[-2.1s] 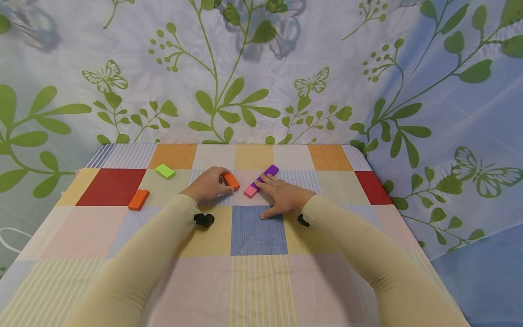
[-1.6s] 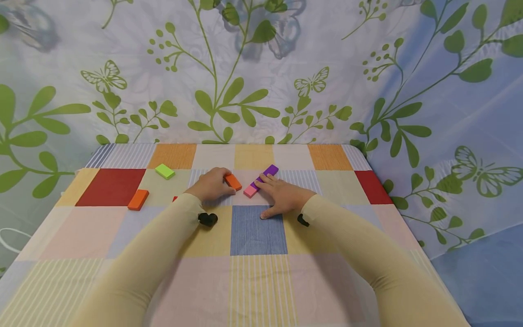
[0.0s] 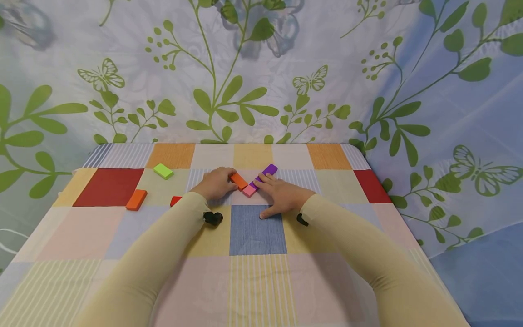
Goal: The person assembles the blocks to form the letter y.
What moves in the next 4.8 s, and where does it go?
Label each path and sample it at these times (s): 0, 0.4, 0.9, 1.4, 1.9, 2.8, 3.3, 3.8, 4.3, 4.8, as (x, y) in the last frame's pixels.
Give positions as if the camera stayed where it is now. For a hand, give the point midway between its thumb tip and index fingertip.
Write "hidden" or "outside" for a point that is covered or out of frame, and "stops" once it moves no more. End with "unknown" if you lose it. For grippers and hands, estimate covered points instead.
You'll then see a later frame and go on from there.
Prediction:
left hand: (240, 179) (240, 179) (240, 179) (239, 178) (226, 176) (188, 196) (182, 203) (182, 203) (189, 203) (191, 200)

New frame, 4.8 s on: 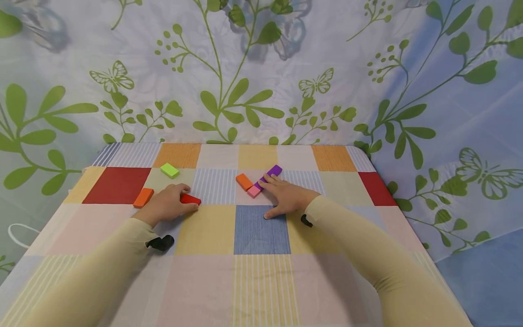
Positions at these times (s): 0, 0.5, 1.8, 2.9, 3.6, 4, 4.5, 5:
red block: (190, 200) (191, 199) (206, 188) (218, 176) (224, 170) (228, 170) stops
left hand: (197, 200) (196, 201) (211, 188) (222, 176) (227, 172) (231, 171) stops

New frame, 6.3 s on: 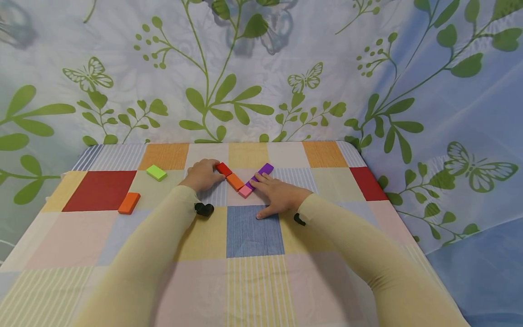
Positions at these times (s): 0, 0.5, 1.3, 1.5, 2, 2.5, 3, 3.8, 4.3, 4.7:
left hand: (224, 170) (225, 171) (226, 171) (225, 171) (226, 171) (226, 172) (220, 171) (174, 165) (162, 169) (159, 171)

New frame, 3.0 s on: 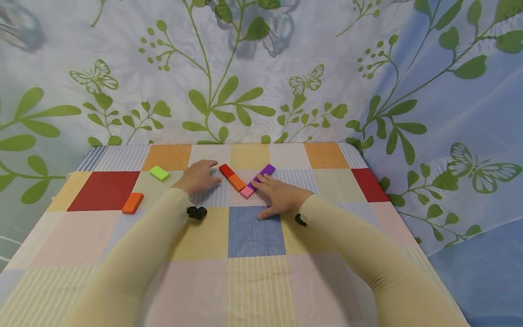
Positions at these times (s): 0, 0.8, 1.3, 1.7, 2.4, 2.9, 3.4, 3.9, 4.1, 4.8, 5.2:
lime green block: (159, 173) (159, 173) (159, 173) (159, 171) (159, 172) (159, 172) (159, 172) (159, 170) (164, 169) (192, 180) (204, 187)
left hand: (222, 171) (177, 166) (165, 170) (162, 172) (161, 173) (162, 173) (162, 172) (163, 171) (169, 170) (196, 180) (209, 187)

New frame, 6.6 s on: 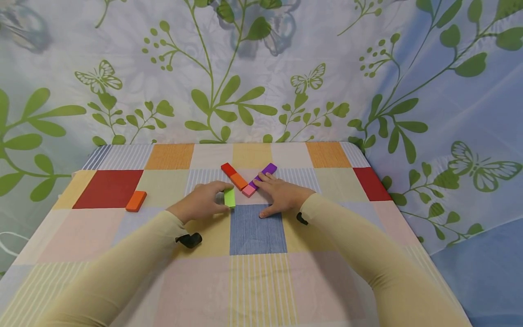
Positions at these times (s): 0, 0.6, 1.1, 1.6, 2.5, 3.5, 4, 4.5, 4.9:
lime green block: (230, 198) (235, 203) (238, 208) (239, 209) (241, 203) stops
left hand: (235, 198) (242, 204) (244, 208) (245, 210) (245, 205) stops

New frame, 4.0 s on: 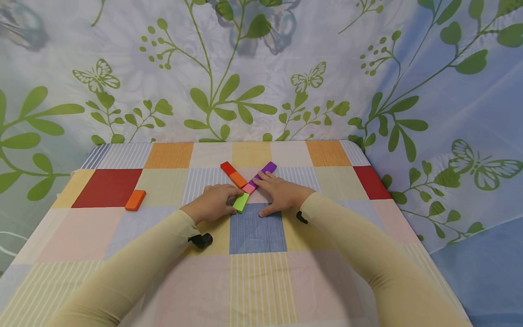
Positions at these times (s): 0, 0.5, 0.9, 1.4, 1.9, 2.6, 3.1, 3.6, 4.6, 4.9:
left hand: (244, 203) (244, 202) (245, 203) (242, 201) (218, 194) (171, 196) (154, 200) (145, 202) (143, 203) (150, 204)

